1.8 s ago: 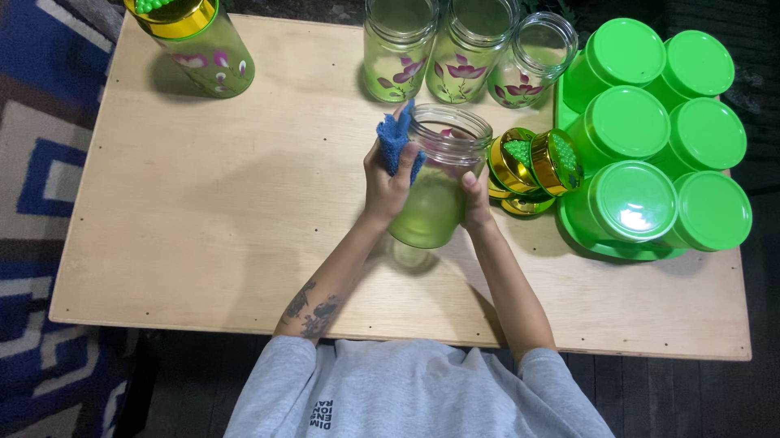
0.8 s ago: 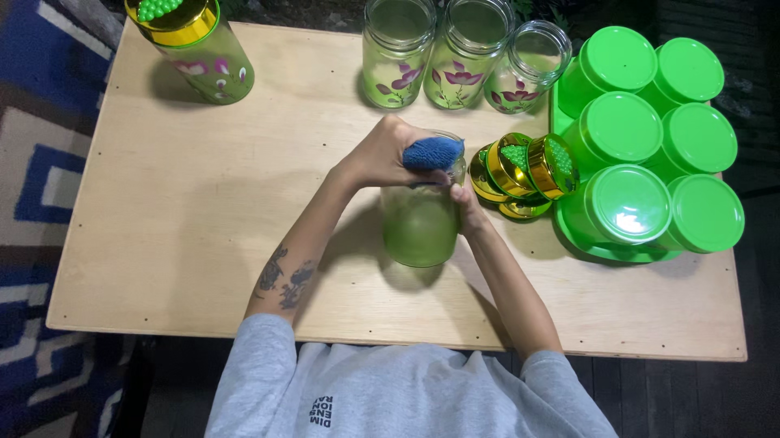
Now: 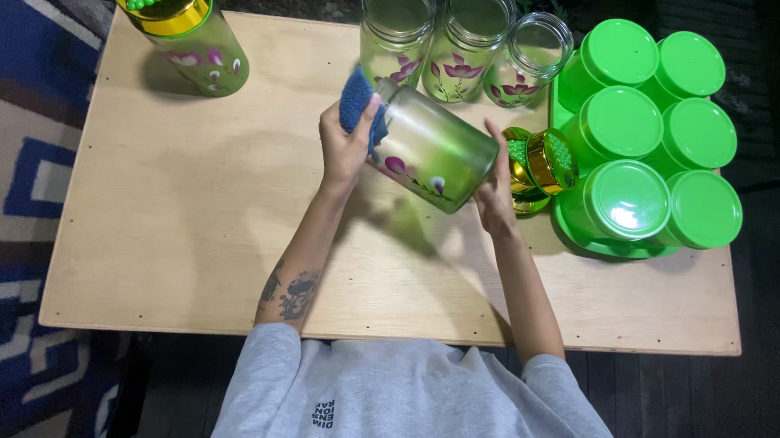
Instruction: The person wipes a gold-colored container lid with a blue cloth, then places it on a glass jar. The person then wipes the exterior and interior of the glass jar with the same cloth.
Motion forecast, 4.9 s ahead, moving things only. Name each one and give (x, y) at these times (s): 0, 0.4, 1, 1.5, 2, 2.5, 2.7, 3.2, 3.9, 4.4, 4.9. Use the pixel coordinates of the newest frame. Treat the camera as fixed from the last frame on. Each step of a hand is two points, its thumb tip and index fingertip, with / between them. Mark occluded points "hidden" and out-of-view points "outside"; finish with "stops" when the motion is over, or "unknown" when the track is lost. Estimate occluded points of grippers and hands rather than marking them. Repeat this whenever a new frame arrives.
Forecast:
green-tinted glass jar with painted flowers: (429, 146) (444, 150) (445, 157) (440, 135) (442, 149) (445, 149) (435, 152) (405, 154) (417, 166) (415, 171) (424, 168)
blue cloth: (361, 107) (386, 125) (372, 187) (378, 128) (426, 135) (393, 138) (387, 142) (434, 161) (450, 184) (466, 187) (430, 162)
left hand: (375, 100)/(376, 118) (402, 120)/(397, 121) (397, 196)/(383, 179) (431, 165)/(387, 105) (451, 164)/(436, 109) (398, 129)/(400, 118) (384, 120)/(391, 122) (444, 147)/(420, 149) (459, 188)/(435, 185) (426, 224)/(389, 142) (433, 209)/(411, 127)
right hand: (491, 183)/(487, 120) (497, 163)/(486, 141) (512, 156)/(494, 156) (479, 172)/(488, 138) (481, 167)/(462, 150) (487, 174)/(496, 131) (471, 179)/(480, 140) (414, 204)/(433, 154) (438, 208)/(463, 162) (470, 194)/(492, 178) (460, 170)/(441, 160)

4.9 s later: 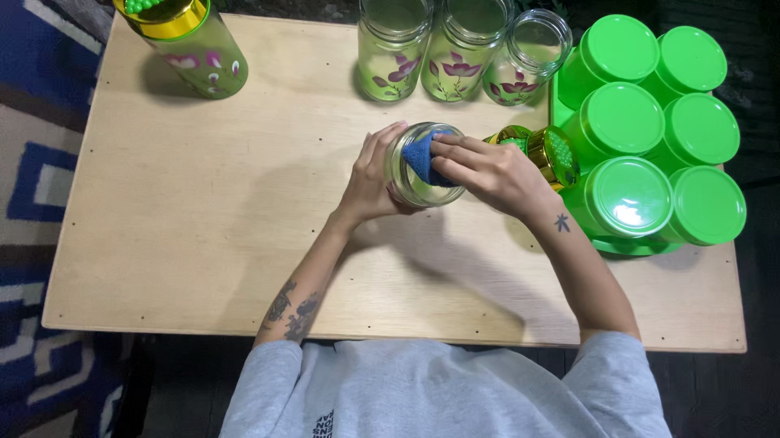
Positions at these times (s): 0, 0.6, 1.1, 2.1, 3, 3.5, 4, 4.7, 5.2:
green-tinted glass jar with painted flowers: (419, 165) (418, 170) (410, 169) (419, 169) (432, 168) (426, 152) (435, 145) (423, 168) (424, 175)
blue cloth: (425, 159) (427, 181) (429, 197) (430, 191) (433, 184) (435, 180) (423, 150) (440, 143) (436, 139)
left hand: (429, 207)/(405, 124) (417, 212)/(419, 129) (408, 208)/(409, 126) (414, 209)/(427, 125) (420, 210)/(440, 124) (403, 200)/(430, 106) (459, 193)/(388, 137) (420, 210)/(414, 127) (415, 219)/(420, 138)
right hand: (456, 167)/(436, 158) (425, 171)/(414, 170) (458, 186)/(421, 193) (450, 185)/(420, 180) (409, 170)/(400, 158) (457, 196)/(448, 180) (415, 166)/(429, 151) (449, 177)/(426, 164) (428, 178)/(429, 175)

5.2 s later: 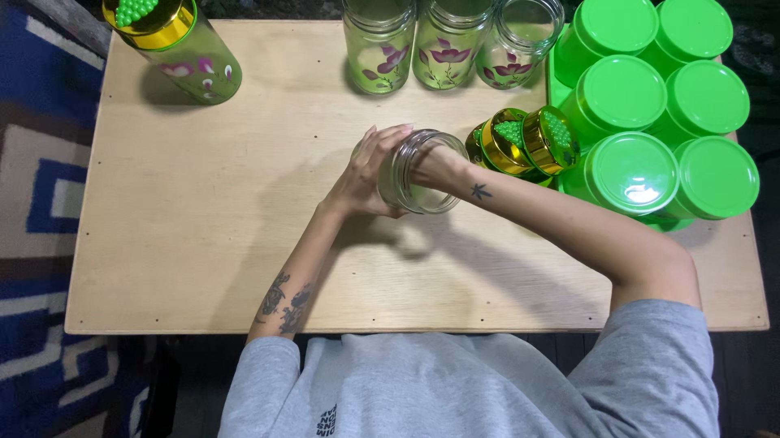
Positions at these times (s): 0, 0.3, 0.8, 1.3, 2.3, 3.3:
green-tinted glass jar with painted flowers: (416, 170) (415, 171) (408, 159) (401, 150) (399, 148) (406, 145)
blue cloth: (423, 133) (420, 131) (414, 126) (443, 174) (412, 148) (413, 174)
left hand: (411, 216)/(407, 134) (409, 216)/(403, 131) (412, 203)/(393, 118) (413, 189)/(379, 114) (418, 188)/(389, 112) (428, 171)/(366, 111)
right hand: (424, 174)/(425, 171) (424, 179)/(425, 177) (439, 163)/(447, 158) (456, 171)/(427, 150) (418, 191)/(393, 179) (409, 189)/(404, 166)

